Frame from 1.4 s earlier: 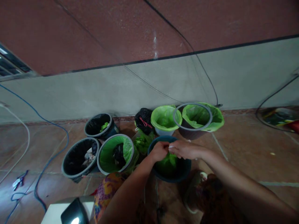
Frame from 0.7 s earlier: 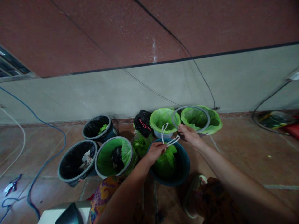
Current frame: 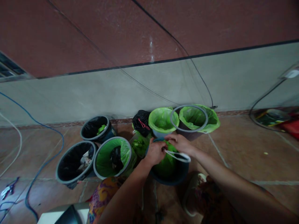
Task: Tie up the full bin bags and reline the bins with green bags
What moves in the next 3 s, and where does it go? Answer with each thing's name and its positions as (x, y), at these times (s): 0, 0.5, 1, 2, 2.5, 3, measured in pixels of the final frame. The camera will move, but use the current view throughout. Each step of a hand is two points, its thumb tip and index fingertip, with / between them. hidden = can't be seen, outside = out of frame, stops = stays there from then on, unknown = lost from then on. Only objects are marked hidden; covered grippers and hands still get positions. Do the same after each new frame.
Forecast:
left hand: (163, 150)/(167, 151) (164, 146)/(166, 147) (159, 145)/(162, 145) (166, 147)/(164, 145) (166, 146)/(168, 147) (167, 146)/(163, 146)
right hand: (169, 141)/(163, 142) (167, 148)/(161, 148) unknown

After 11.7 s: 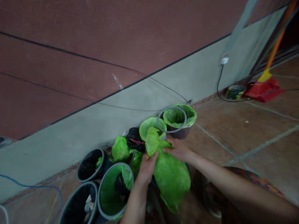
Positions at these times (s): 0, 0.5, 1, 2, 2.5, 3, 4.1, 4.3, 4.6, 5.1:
empty green bin liner: (169, 171) (155, 153) (151, 156) (160, 147) (159, 145) (148, 151) (148, 148) (149, 147) (146, 142) (146, 142)
left hand: (159, 150)/(159, 149) (128, 156)/(129, 157) (124, 152)/(125, 152) (125, 154)/(125, 153) (116, 153)/(114, 152) (103, 152)/(106, 154) (127, 148)/(121, 146) (150, 157)/(144, 151) (164, 158)/(158, 151) (144, 152)/(145, 148)
right hand: (162, 149)/(161, 144) (180, 128)/(181, 127) unknown

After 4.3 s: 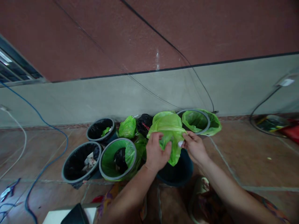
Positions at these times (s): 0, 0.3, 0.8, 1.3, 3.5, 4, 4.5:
empty green bin liner: (168, 134) (168, 128) (167, 128) (166, 133) (161, 135) (172, 152) (164, 158)
left hand: (169, 143)/(164, 136) (179, 151)/(175, 143) (166, 137)/(165, 134) (169, 143)/(160, 130) (130, 130)/(129, 129) (146, 149)/(153, 148) (152, 169)/(157, 172)
right hand: (181, 133)/(183, 135) (179, 137)/(178, 135) (174, 151)/(170, 135) (176, 140)/(177, 144) (210, 127)/(206, 126) unknown

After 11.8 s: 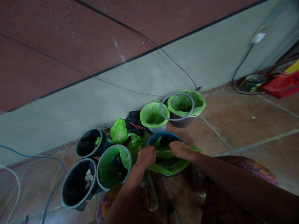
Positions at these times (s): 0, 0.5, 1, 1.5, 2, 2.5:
empty green bin liner: (169, 162) (166, 154) stops
left hand: (154, 153)/(155, 151) (153, 145)/(149, 138) (153, 142)/(155, 141) (150, 140)/(152, 140) (152, 139)/(150, 140) (152, 143)/(151, 141)
right hand: (173, 150)/(172, 151) (168, 135)/(167, 136) (166, 135)/(165, 137) (164, 138)/(164, 134) (168, 136)/(168, 137) unknown

